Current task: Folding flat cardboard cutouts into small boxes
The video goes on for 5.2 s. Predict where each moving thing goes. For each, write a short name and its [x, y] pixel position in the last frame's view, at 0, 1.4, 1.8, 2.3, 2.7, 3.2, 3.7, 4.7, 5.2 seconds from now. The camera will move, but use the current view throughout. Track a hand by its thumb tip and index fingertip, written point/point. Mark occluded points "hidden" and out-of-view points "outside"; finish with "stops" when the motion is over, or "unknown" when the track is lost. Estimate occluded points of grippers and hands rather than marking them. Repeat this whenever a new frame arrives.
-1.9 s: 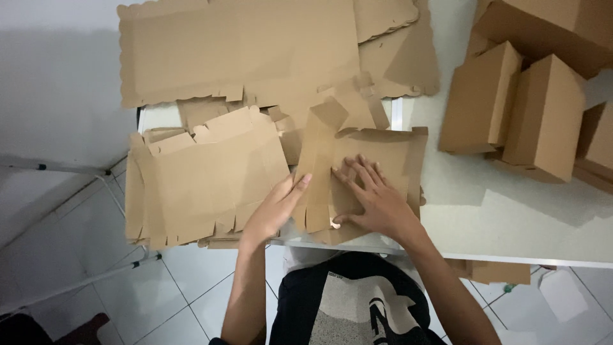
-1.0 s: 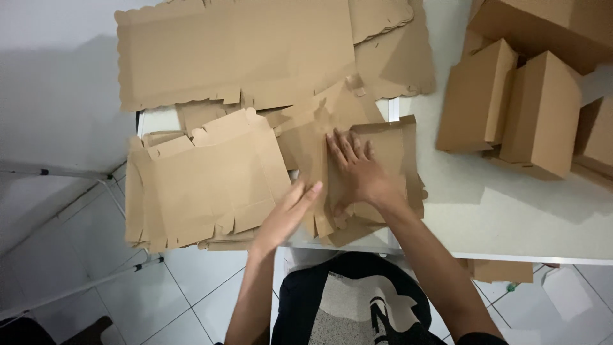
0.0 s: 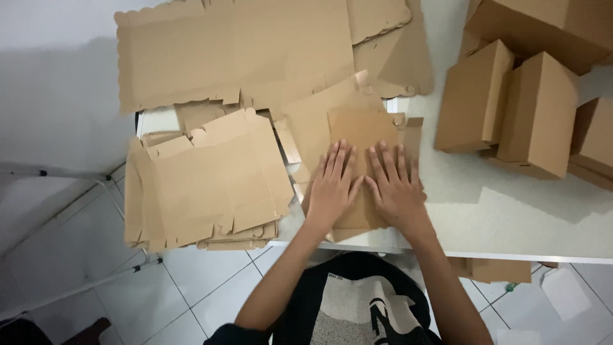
brown cardboard box cutout: [368, 170] [367, 169] [363, 165] [360, 167] [356, 166] [361, 165] [360, 166] [358, 166] [361, 172]
left hand: [363, 179]/[356, 149] [372, 197]/[372, 164] [373, 189]/[364, 161] [369, 192]/[364, 164] [382, 197]/[379, 166] [392, 212]/[391, 199] [385, 214]/[398, 199] [395, 215]/[391, 202] [377, 225]/[373, 186]
right hand: [366, 180]/[369, 150] [381, 175]/[386, 152] [395, 186]/[423, 153] [391, 179]/[410, 148] [396, 184]/[386, 144] [392, 122]/[400, 125] [388, 132]/[393, 141] [375, 135]/[380, 110] [383, 199]/[390, 172]

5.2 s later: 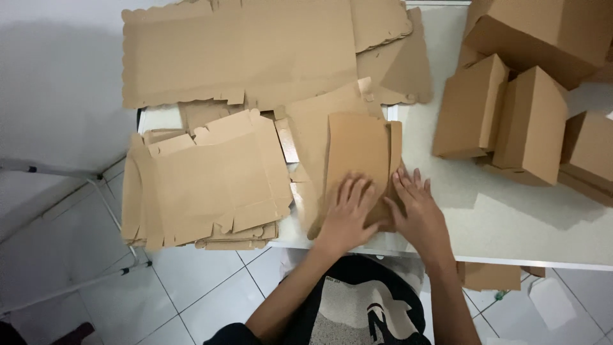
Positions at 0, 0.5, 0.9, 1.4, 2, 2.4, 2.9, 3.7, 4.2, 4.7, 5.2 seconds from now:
brown cardboard box cutout: [363, 172] [366, 166] [357, 159] [349, 151] [347, 148] [360, 156] [358, 160] [387, 127] [387, 144] [385, 141] [361, 150]
left hand: [378, 226]/[375, 186] [363, 215]/[355, 190] [309, 192]/[298, 185] [364, 225]/[354, 195] [376, 188]/[378, 181] [394, 187]/[397, 181] [386, 175]/[388, 169] [362, 215]/[368, 190] [365, 183]/[362, 184] [364, 179]/[363, 183] [359, 176]/[363, 176]
right hand: [384, 199]/[392, 173] [404, 200]/[412, 169] [402, 205]/[406, 176] [420, 191]/[421, 178] [397, 194]/[419, 169] [397, 189]/[424, 163] [378, 207]/[393, 171] [418, 168]/[412, 147] [372, 187]/[406, 158] [374, 182]/[407, 155] [394, 172]/[383, 162]

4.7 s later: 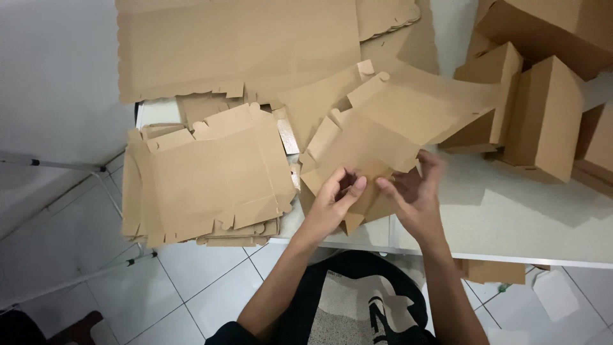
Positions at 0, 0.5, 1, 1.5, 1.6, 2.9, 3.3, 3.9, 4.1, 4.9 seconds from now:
brown cardboard box cutout: [388, 139] [363, 149] [352, 153] [344, 162] [345, 167] [337, 163] [336, 160] [335, 164] stops
left hand: [365, 179]/[364, 183] [361, 177]/[364, 176] [363, 179]/[362, 179] [348, 163]/[340, 172] [370, 173]/[365, 177] [371, 190]/[367, 185] [362, 190]/[356, 181] [368, 196]/[363, 190] [372, 195]/[369, 187] [369, 200]/[381, 184]
right hand: [377, 182]/[411, 154] [398, 172]/[386, 162] [392, 186]/[376, 176] [345, 251]/[392, 182] [352, 228]/[375, 193] [394, 202]/[400, 216] [370, 211]/[372, 195] [389, 194]/[404, 175] [388, 189]/[402, 177] [404, 182]/[418, 184]

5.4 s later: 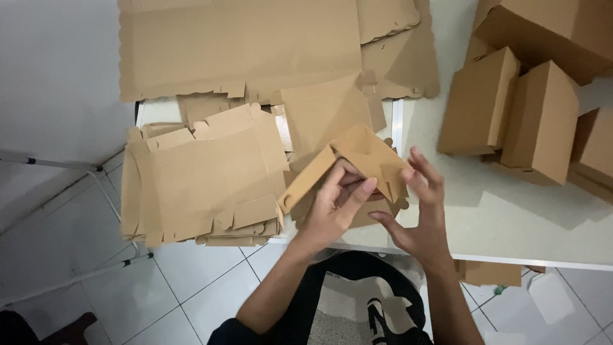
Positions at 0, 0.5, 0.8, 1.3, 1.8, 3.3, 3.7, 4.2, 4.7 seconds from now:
brown cardboard box cutout: [345, 168] [350, 173] [327, 167] [333, 163] [336, 167] [331, 175] [337, 172] [341, 176] [347, 179]
left hand: [372, 183]/[373, 176] [393, 247]/[404, 189] [364, 217]/[371, 192] [351, 187]/[368, 182] [358, 197]/[360, 196] [347, 187]/[351, 186] [352, 188]/[356, 188] [357, 194]/[364, 194] [354, 196]/[360, 197]
right hand: [370, 207]/[406, 166] [438, 149]/[466, 124] [375, 144]/[384, 138] [390, 187]/[393, 160] [410, 183]/[411, 180] [382, 192]/[373, 187] [398, 190]/[379, 191] [396, 191]/[376, 198] [399, 200]/[390, 210]

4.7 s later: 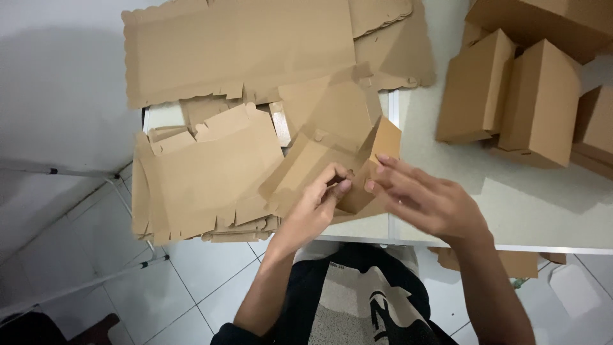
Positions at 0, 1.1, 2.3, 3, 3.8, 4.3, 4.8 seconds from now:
brown cardboard box cutout: [337, 171] [345, 153] [341, 162] [347, 156] [363, 165] [365, 153] [373, 167]
left hand: [346, 187]/[352, 188] [352, 168]/[354, 164] [368, 183]/[360, 185] [371, 184]/[366, 174] [371, 190]/[394, 179] [379, 186]/[374, 156] [359, 149]/[334, 162]
right hand: [386, 188]/[379, 198] [357, 211]/[380, 160] [380, 187]/[386, 187] [397, 181]/[404, 175] [367, 210]/[403, 166] [409, 250]/[392, 171] [388, 193]/[405, 164]

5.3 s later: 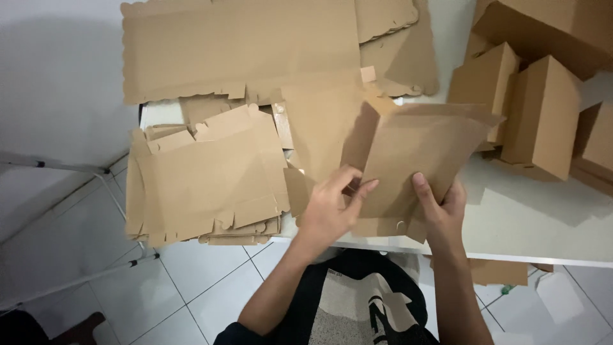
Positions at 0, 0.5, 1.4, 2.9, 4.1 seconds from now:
brown cardboard box cutout: [402, 163] [396, 164] [380, 164] [331, 141] [389, 190]
left hand: [374, 184]/[364, 183] [385, 207]/[388, 187] [378, 198]/[373, 155] [315, 150]/[297, 123] [381, 234]/[373, 164]
right hand: [415, 172]/[416, 171] [418, 173]/[418, 162] [409, 199]/[392, 160] [362, 179]/[374, 141] [404, 202]/[396, 171]

